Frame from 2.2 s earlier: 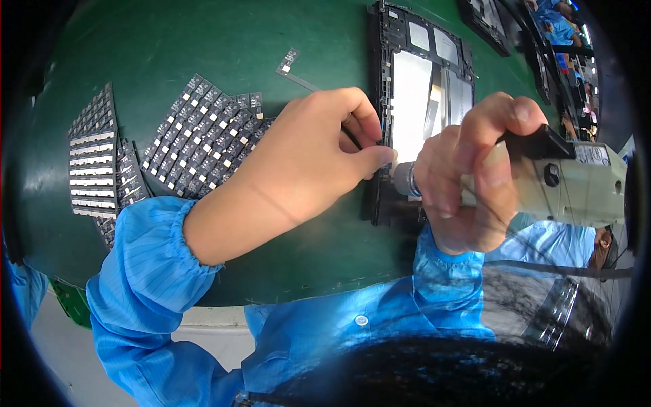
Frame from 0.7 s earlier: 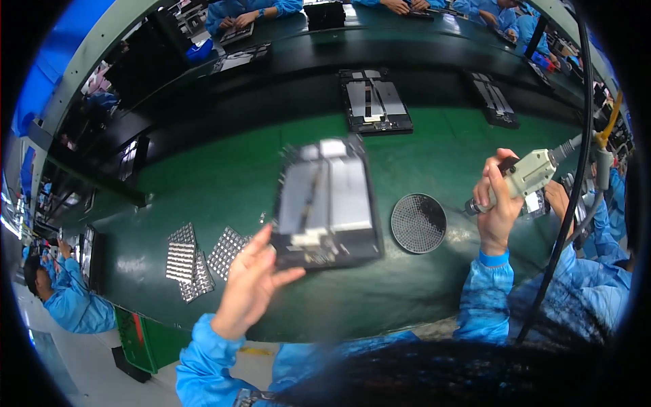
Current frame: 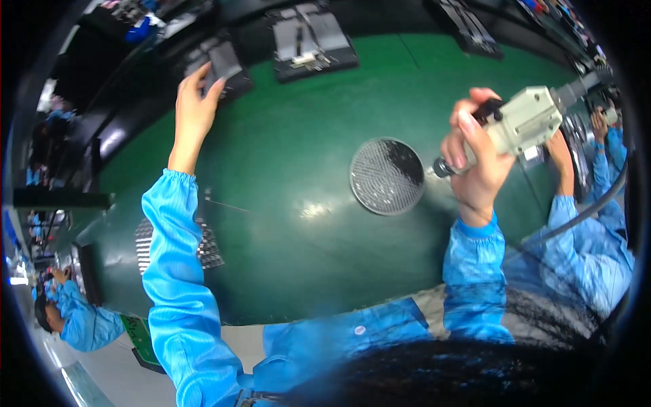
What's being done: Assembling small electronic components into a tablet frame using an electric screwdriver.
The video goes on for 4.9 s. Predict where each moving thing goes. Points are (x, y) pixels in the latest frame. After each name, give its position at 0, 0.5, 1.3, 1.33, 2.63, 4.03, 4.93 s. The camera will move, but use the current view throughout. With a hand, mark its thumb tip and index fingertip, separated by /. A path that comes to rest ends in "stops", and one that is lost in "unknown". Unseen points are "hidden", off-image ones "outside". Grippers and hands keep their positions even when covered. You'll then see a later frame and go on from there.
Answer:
electric screwdriver: (514, 127) (473, 146) (462, 148) (463, 148) (453, 180) (331, 197) (318, 198)
black tablet frame: (216, 67) (210, 95) (210, 95) (210, 95) hidden hidden hidden
black tablet frame: (310, 41) (305, 63) (264, 131) (259, 134) (284, 187) (284, 187) (294, 190)
thin strip with small circuit board: (209, 194) hidden hidden hidden (224, 197) hidden hidden
left hand: (222, 86)/(208, 69) (287, 69)/(278, 58) (192, 189)/(205, 174) (191, 198)/(203, 182) (221, 200)/(216, 187) (250, 214)/(254, 207) (276, 231)/(264, 206)
right hand: (464, 118)/(472, 91) (415, 152)/(427, 122) (404, 155)/(414, 128) (405, 155)/(415, 128) (432, 179)/(422, 135) (327, 194)/(304, 150) (319, 192)/(288, 152)

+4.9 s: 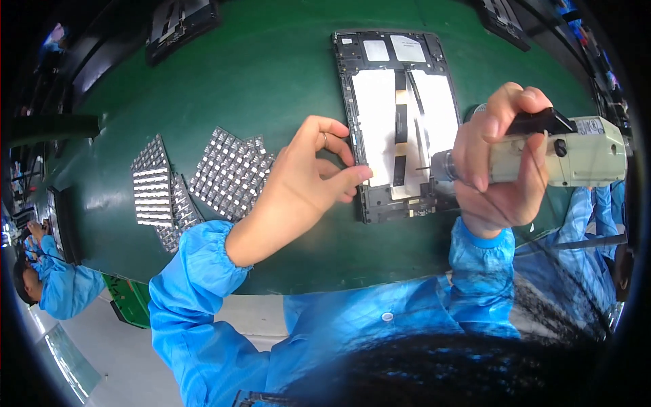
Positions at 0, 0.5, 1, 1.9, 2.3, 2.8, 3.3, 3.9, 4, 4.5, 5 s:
electric screwdriver: (554, 155) (517, 158) (507, 174) (488, 164) (500, 148) (609, 190) (579, 155) (576, 151) (577, 151) (578, 153) (524, 191)
black tablet frame: (399, 124) (402, 123) (413, 123) (411, 121) (402, 110) (423, 137) (417, 131) (421, 131) (420, 131) (422, 130) (413, 126)
left hand: (362, 173)/(344, 137) (373, 180)/(352, 152) (380, 198)/(367, 163) (384, 193)/(364, 163) (381, 193)/(361, 164) (373, 193)/(354, 164) (354, 195)/(343, 163) (358, 195)/(345, 162) (357, 195)/(346, 162) (376, 192)/(359, 161) (383, 175)/(363, 163)
right hand: (545, 146)/(524, 84) (496, 151)/(464, 69) (477, 161)/(461, 85) (424, 147)/(428, 117) (401, 143)/(412, 124) (581, 169)/(589, 110) (541, 127)/(555, 110) (540, 126)/(553, 108) (540, 126)/(553, 108) (555, 131)/(561, 102) (478, 175)/(507, 87)

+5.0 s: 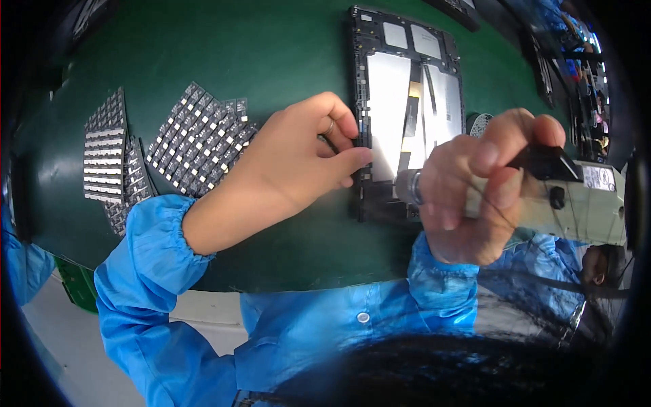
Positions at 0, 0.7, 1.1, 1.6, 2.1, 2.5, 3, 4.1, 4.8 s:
electric screwdriver: (544, 203) (509, 191) (503, 195) (514, 189) (581, 189) (588, 192) (576, 191) (578, 187) (536, 130)
black tablet frame: (410, 112) (404, 110) (405, 109) (410, 100) (413, 118) (433, 119) outside outside outside
black tablet frame: (455, 10) (455, 10) (455, 10) (455, 10) (455, 10) (455, 10) (455, 10) outside (256, 148)
left hand: (370, 157)/(349, 141) (368, 156)/(347, 139) (364, 156)/(347, 140) (365, 156)/(351, 141) (365, 218)/(374, 160) (385, 188)/(372, 137) outside outside (192, 277)/(175, 212)
right hand: (502, 179)/(545, 106) (467, 162)/(501, 101) (441, 162)/(487, 103) (422, 162)/(480, 99) (535, 166)/(566, 119) (582, 178)/(579, 152) (571, 167)/(572, 158) (565, 165)/(565, 150) (490, 94)/(490, 79)

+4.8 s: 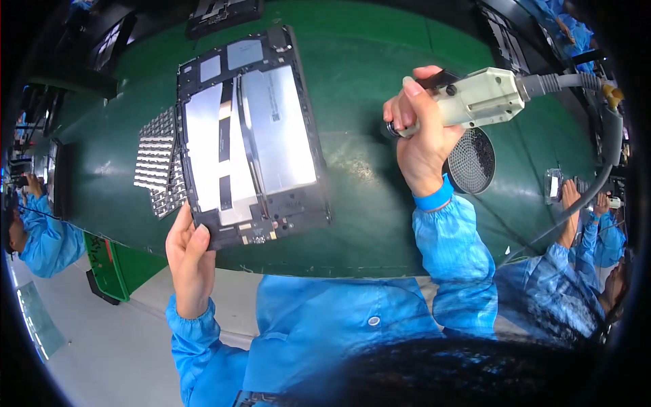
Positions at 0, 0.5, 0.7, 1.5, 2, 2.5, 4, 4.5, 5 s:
electric screwdriver: (470, 102) (470, 99) (518, 112) (546, 160) (542, 170) (537, 168) (539, 162) (533, 155) (523, 159)
black tablet frame: (249, 142) (288, 145) (328, 148) (381, 136) stops
panel of small circuit boards: (223, 153) (223, 153) (223, 153) (223, 153) (223, 153) (223, 153) (259, 136) (267, 138) (272, 137)
left hand: (201, 224)/(200, 190) (232, 225)/(229, 184) (277, 223)/(267, 180) (386, 194)/(397, 182) (394, 194)/(396, 185) (364, 193)/(368, 148) (291, 110)/(283, 95) (295, 109)/(287, 101) (293, 116)/(294, 107)
right hand: (410, 84)/(415, 73) (414, 81)/(416, 73) (475, 84)/(477, 73) (515, 146)/(509, 117) (509, 163)/(503, 126) (501, 165)/(495, 122) (508, 143)/(502, 121) (508, 141)/(502, 120) (504, 142)/(493, 109)

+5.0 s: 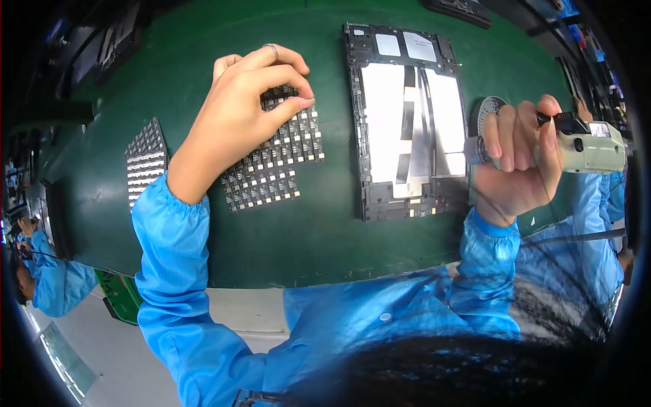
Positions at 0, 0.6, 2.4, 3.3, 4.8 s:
electric screwdriver: (575, 149) (567, 146) (480, 121) (582, 159) (578, 147)
black tablet frame: (407, 124) (407, 124) (396, 107) (420, 114) (433, 111)
panel of small circuit boards: (280, 132) (274, 116) stops
left hand: (304, 104)/(303, 93) (363, 170)/(364, 160) (366, 174)/(348, 132) (351, 177)/(334, 126) (355, 178)/(337, 121)
right hand: (553, 127)/(544, 91) (558, 133)/(546, 92) (392, 102)/(395, 97) (562, 132)/(563, 121) (551, 117)/(548, 107)

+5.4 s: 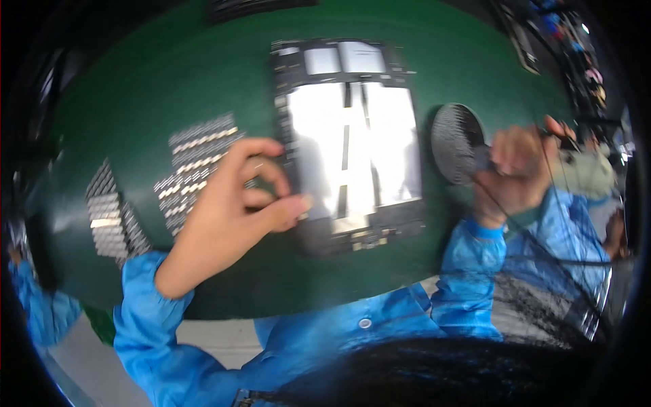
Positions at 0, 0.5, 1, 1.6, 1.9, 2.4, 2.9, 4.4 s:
electric screwdriver: (565, 168) (416, 254) (385, 256) (399, 251) (401, 253) (390, 250) (418, 215) (566, 175)
black tablet frame: (351, 144) (302, 151) (299, 153) (300, 150) (300, 153) (301, 152) (321, 137) outside
left hand: (300, 204)/(280, 156) (298, 198)/(285, 155) (296, 194)/(285, 153) (299, 193)/(285, 153) (299, 195)/(284, 153) (301, 194)/(285, 153) (321, 280)/(274, 187) (137, 28)/(125, 16)
right hand: (556, 150)/(545, 112) (372, 225)/(364, 163) (374, 220)/(332, 167) (373, 214)/(346, 166) (372, 216)/(344, 170) (316, 201)/(342, 187) (293, 232)/(320, 187) (538, 154)/(541, 137)

